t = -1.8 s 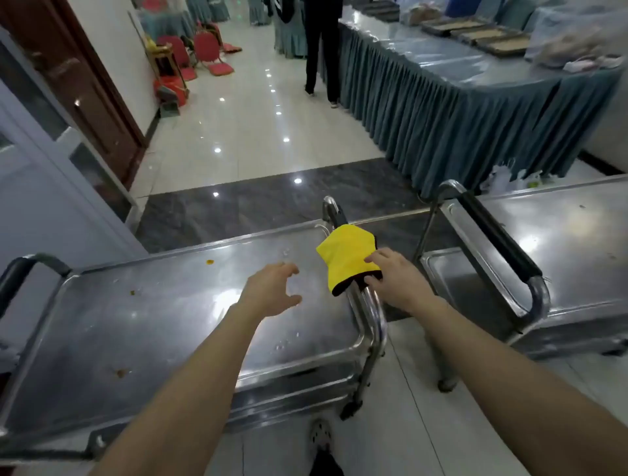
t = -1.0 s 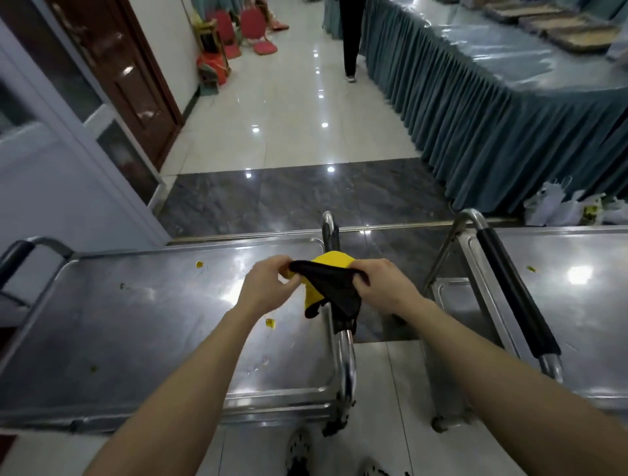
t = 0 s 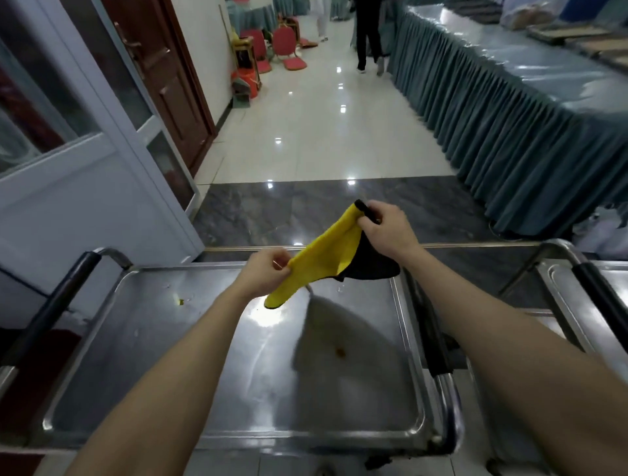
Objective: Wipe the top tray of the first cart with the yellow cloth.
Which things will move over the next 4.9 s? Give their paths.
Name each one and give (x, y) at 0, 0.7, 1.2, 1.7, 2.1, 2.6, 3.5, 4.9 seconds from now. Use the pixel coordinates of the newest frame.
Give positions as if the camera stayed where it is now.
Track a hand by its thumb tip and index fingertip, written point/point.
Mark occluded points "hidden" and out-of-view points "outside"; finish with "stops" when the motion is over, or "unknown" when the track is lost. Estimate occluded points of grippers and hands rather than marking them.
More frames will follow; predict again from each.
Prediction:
yellow cloth with black trim: (332, 255) (332, 304) (332, 304) (337, 294) (340, 342) (338, 327) (351, 378) (286, 383)
left hand: (288, 269)/(292, 268) (318, 308)/(315, 308) (367, 307)/(345, 283) (372, 300)/(350, 279) (375, 352)/(351, 323) (375, 331)/(350, 305) (382, 395)/(364, 359) (318, 394)/(300, 355)
right hand: (361, 219)/(356, 222) (401, 291)/(391, 276) (409, 307)/(406, 264) (409, 298)/(404, 260) (401, 299)/(403, 260) (410, 323)/(414, 273) (411, 314)/(411, 266) (316, 318)/(317, 300)

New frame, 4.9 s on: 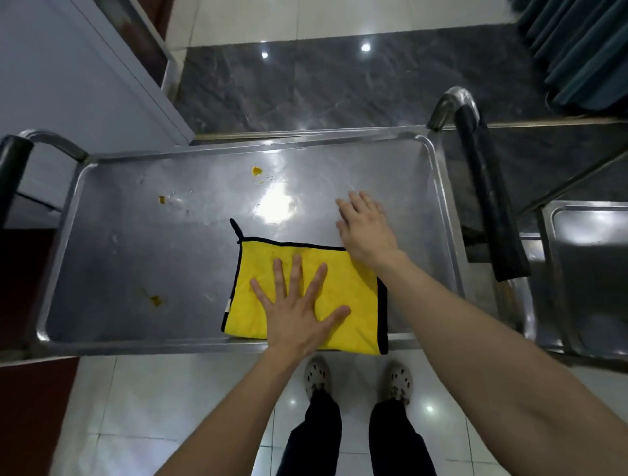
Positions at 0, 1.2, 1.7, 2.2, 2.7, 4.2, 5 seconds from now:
yellow cloth with black trim: (306, 295) (245, 220) (247, 310) (186, 307) (188, 185) (164, 297) (104, 282)
left hand: (345, 306)/(321, 263) (283, 226)/(261, 196) (277, 319)/(254, 285) (212, 308)/(191, 277) (213, 180)/(198, 160) outside outside
right hand: (340, 219)/(340, 196) (303, 232)/(332, 177) (276, 230)/(278, 181) (236, 245)/(252, 224) (230, 259)/(253, 225) (114, 307)/(162, 266) (91, 318)/(74, 283)

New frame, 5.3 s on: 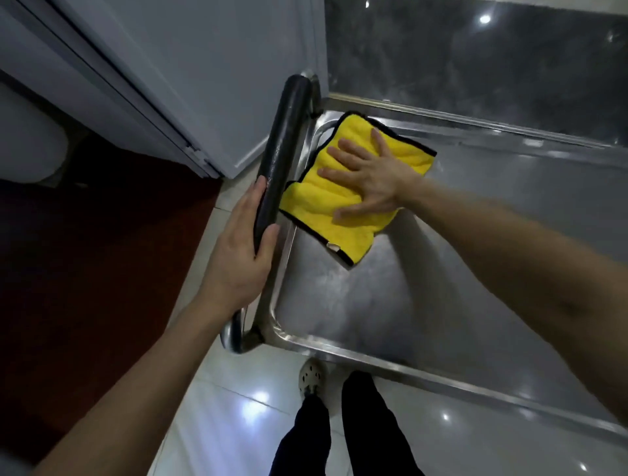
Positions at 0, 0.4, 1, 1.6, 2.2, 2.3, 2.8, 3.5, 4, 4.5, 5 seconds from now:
yellow cloth with black trim: (353, 186) (339, 286) (334, 282) (355, 215) (364, 145) (361, 154) (400, 307) (394, 305) (618, 367) outside (601, 278)
left hand: (272, 224)/(260, 177) (273, 223)/(260, 177) (274, 221)/(260, 175) (274, 219)/(261, 171) (273, 221)/(260, 173) (275, 221)/(261, 173) (289, 228)/(264, 170) (347, 376)/(341, 269) (386, 382)/(349, 281) (569, 427)/(534, 310) (573, 425)/(533, 304)
right hand: (336, 212)/(321, 167) (319, 332)/(296, 286) (311, 321)/(294, 277) (316, 239)/(317, 201) (325, 155)/(337, 124) (316, 164)/(330, 136) (366, 314)/(379, 275) (349, 310)/(373, 274) (566, 356)/(597, 322) (620, 384)/outside (553, 280)/(568, 246)

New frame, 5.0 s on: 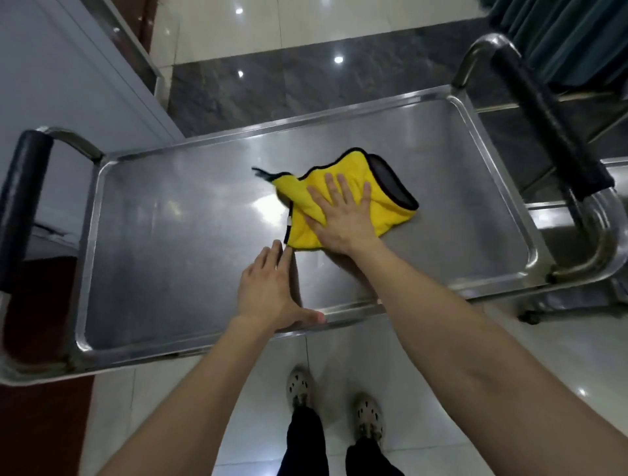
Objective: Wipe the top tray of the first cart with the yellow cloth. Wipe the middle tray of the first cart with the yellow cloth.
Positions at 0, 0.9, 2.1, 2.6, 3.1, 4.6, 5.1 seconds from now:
yellow cloth with black trim: (343, 201) (208, 167) (328, 196) (322, 251) (295, 290) outside outside
left hand: (333, 317)/(289, 238) (229, 266)/(182, 204) (189, 324)/(162, 248) (192, 326)/(160, 247) (190, 327)/(157, 252) outside outside
right hand: (309, 216)/(317, 187) (174, 189)/(179, 165) (290, 200)/(313, 178) (295, 270)/(304, 235) (276, 321)/(274, 284) outside outside

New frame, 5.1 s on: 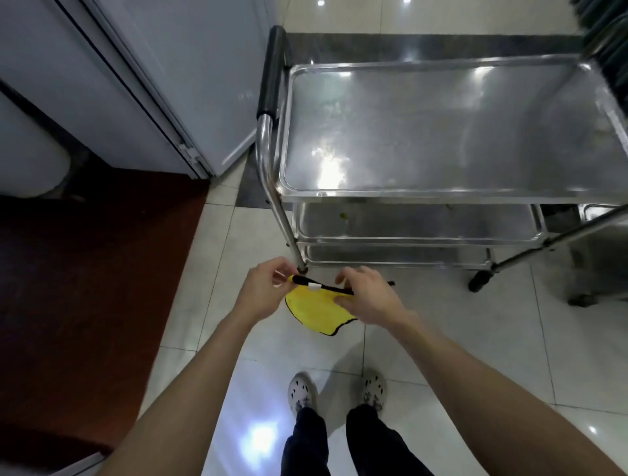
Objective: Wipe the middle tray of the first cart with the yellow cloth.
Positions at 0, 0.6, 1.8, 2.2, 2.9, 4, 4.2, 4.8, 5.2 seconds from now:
yellow cloth with black trim: (320, 304) (341, 273) (344, 235) (329, 225) (323, 218) (321, 221) (319, 221) (349, 224) (355, 225)
left hand: (295, 283)/(295, 279) (318, 256)/(312, 251) (290, 214)/(291, 223) (288, 214)/(288, 228) (290, 217)/(288, 229) (288, 218)/(286, 228) (288, 219)/(287, 228) (276, 212)/(277, 219) (334, 220)/(333, 212)
right hand: (336, 297)/(339, 285) (368, 258)/(366, 254) (321, 233)/(324, 214) (303, 219)/(306, 201) (298, 215)/(300, 198) (301, 214)/(307, 196) (302, 214)/(304, 198) (337, 217)/(339, 202) (336, 222)/(342, 204)

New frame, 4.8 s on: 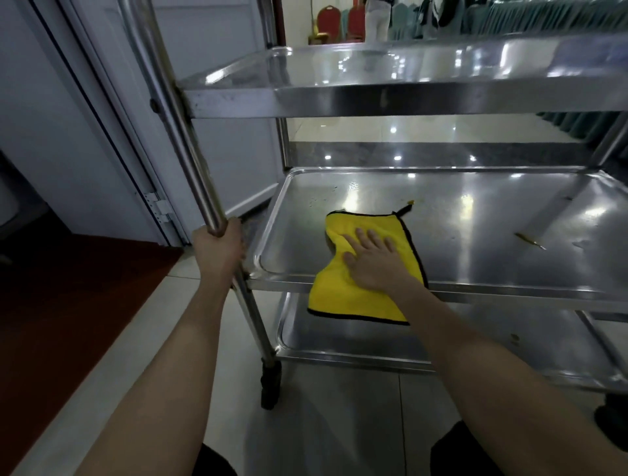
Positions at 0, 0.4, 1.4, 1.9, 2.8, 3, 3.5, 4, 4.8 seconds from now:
yellow cloth with black trim: (368, 267) (379, 268) (481, 270) (434, 266) (580, 279) (518, 268) (610, 275) (558, 267) outside
left hand: (235, 223)/(235, 234) (342, 239)/(339, 236) (346, 240)/(328, 225) (319, 235)/(300, 220) (446, 241)/(424, 224) (454, 244)/(427, 224) (460, 240)/(430, 222) (495, 238)/(470, 218) (494, 236)/(466, 217)
right hand: (346, 251)/(349, 231) (345, 257)/(355, 233) (454, 245)/(457, 225) (418, 248)/(416, 227) (557, 250)/(557, 231) (483, 245)/(484, 226) (587, 245)/(595, 229) (509, 249)/(504, 229) (612, 247)/(615, 232)

